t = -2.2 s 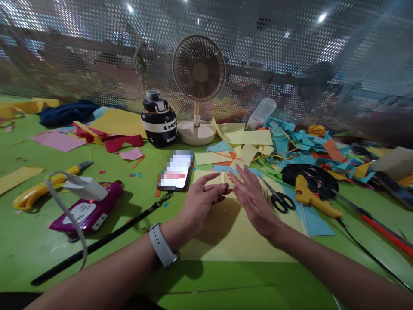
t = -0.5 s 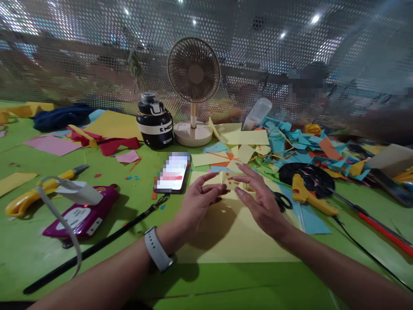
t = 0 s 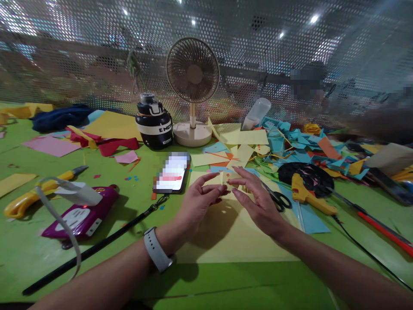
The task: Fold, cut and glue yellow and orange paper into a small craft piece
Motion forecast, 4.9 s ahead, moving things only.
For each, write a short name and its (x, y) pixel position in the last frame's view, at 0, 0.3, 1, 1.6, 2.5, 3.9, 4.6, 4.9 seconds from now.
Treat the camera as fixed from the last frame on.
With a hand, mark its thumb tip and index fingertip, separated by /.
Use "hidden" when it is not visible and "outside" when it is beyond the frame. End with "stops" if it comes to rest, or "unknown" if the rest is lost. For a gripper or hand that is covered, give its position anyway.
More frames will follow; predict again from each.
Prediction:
yellow paper strip with orange dots: (224, 180) (224, 180) (225, 181) (232, 184) (230, 186) (231, 185) (230, 165) (223, 179)
left hand: (226, 186)/(219, 174) (227, 186)/(219, 174) (228, 187)/(220, 174) (234, 192)/(222, 175) (231, 193)/(221, 174) (224, 185)/(220, 175) (217, 175)/(215, 171) (238, 196)/(235, 193)
right hand: (236, 191)/(229, 184) (237, 190)/(231, 182) (238, 189)/(232, 184) (245, 180)/(240, 168) (242, 185)/(237, 172) (242, 185)/(237, 171) (247, 178)/(241, 167) (241, 188)/(233, 176)

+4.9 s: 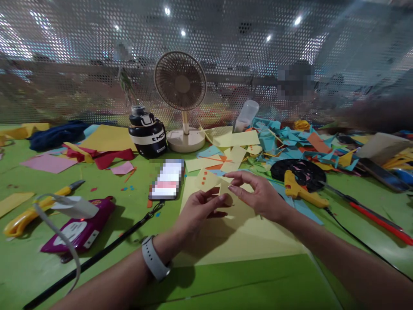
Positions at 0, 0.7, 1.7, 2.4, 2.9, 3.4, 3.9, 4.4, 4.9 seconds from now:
yellow hot glue gun: (297, 189) (293, 186) (253, 182) (250, 186) stops
left hand: (228, 197)/(226, 194) (222, 191)/(218, 190) (221, 188)/(215, 187) (221, 189)/(216, 185) (222, 189)/(222, 187) (222, 190)/(222, 189) stops
right hand: (231, 189)/(223, 178) (309, 199)/(296, 188) (240, 192)/(237, 185) (237, 197)/(232, 190) stops

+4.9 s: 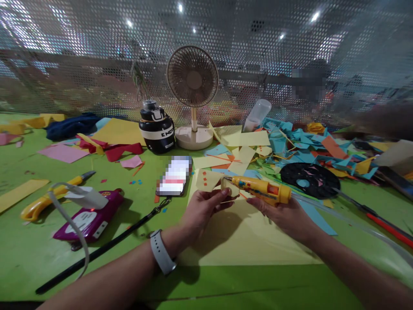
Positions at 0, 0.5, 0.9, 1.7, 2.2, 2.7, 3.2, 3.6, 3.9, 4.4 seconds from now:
yellow paper strip with orange dots: (219, 180) (218, 178) (216, 177) (211, 177) (210, 177) (208, 174) (209, 175) (208, 177) (214, 180) (220, 183)
yellow hot glue gun: (261, 189) (258, 197) (305, 190) (302, 194) stops
left hand: (232, 191)/(232, 191) (231, 189)/(229, 189) (223, 184)/(216, 179) (220, 184)/(214, 181) (220, 182)/(212, 178) (218, 181)/(211, 177) (219, 182)/(211, 178) (218, 181)/(211, 179) (224, 187)/(218, 186) (233, 194)/(230, 193)
right hand: (248, 200)/(242, 191) (250, 204)/(260, 207) (298, 194)/(298, 188) (311, 201)/(301, 188) (274, 206)/(264, 203) (228, 210)/(225, 188) (226, 211)/(226, 197) (244, 178)/(231, 176) (251, 176)/(234, 173) (238, 188)/(223, 177)

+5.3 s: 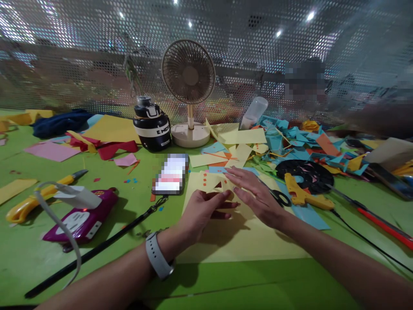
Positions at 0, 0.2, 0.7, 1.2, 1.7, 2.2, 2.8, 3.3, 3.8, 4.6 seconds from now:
yellow hot glue gun: (298, 193) (298, 193) (298, 193) (298, 193) (298, 193) (298, 193) (298, 187) (273, 182) (264, 192) (263, 192)
left hand: (233, 192)/(232, 195) (235, 196)/(234, 197) (236, 198)/(238, 203) (237, 199)/(238, 202) (240, 203)/(238, 203) (232, 193)/(231, 196) stops
right hand: (236, 190)/(223, 176) (234, 185)/(225, 176) (233, 188)/(225, 176) (234, 188)/(223, 180) (233, 187)/(222, 182) (285, 165)/(274, 158) (308, 195)/(296, 177) (259, 193)/(251, 190) (250, 201)/(245, 194) (248, 202)/(242, 190)

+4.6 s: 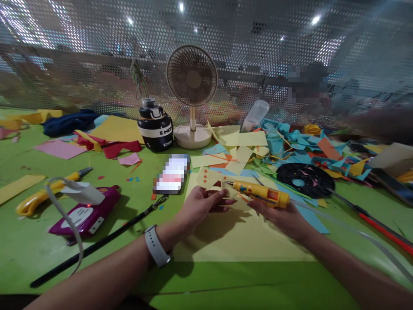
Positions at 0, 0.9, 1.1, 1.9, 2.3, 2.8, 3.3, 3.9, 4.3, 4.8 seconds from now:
yellow paper strip with orange dots: (217, 178) (217, 179) (218, 179) (218, 183) (210, 175) (199, 168) (191, 164) (190, 166) stops
yellow hot glue gun: (261, 193) (261, 193) (261, 193) (261, 196) (286, 181) (294, 189) (292, 184) (289, 176) stops
metal tweezers: (266, 208) (266, 208) (266, 208) (266, 208) (266, 208) (266, 208) (266, 208) (257, 187) (236, 156) (233, 159)
left hand: (230, 191)/(230, 196) (228, 192)/(230, 196) (229, 192)/(231, 197) (231, 194)/(227, 188) (220, 182)/(219, 186) (209, 175)/(205, 174) (201, 171)/(198, 169) (198, 172)/(195, 169) (201, 172)/(196, 171) (202, 173)/(196, 171)
right hand: (246, 203)/(241, 191) (247, 203)/(241, 195) (247, 202)/(241, 194) (247, 206)/(251, 207) (275, 187)/(285, 187) (301, 200)/(294, 191) (274, 191)/(271, 193) (262, 199)/(258, 202) (245, 172)/(243, 173) (232, 176)/(231, 181)

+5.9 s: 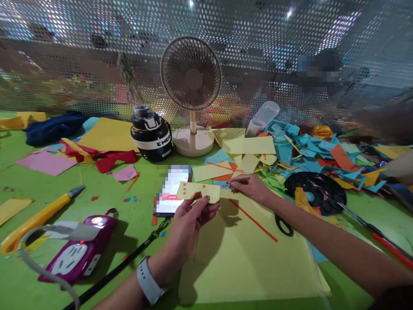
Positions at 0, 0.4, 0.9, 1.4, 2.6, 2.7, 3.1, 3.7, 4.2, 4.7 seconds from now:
yellow paper strip with orange dots: (199, 192) (199, 192) (200, 192) (200, 192) (206, 195) (207, 197) (208, 196) (211, 197) stops
metal tweezers: (234, 183) (233, 182) (234, 181) (234, 182) (234, 185) (230, 189) (231, 192) (232, 194) stops
left hand: (211, 198)/(202, 194) (210, 199)/(202, 195) (208, 199)/(202, 194) (209, 199)/(203, 195) (216, 203)/(209, 199) (216, 204)/(209, 200) (216, 205)/(210, 201) (221, 207)/(214, 203) (223, 208)/(216, 204) (223, 209)/(217, 206)
right hand: (229, 184)/(227, 185) (229, 185)/(227, 184) (230, 184)/(227, 185) (229, 185)/(227, 185) (232, 188)/(228, 186) (226, 194)/(221, 192) (227, 196)/(223, 195) (230, 195)/(227, 194) (231, 196)/(230, 194) (230, 199)/(230, 197)

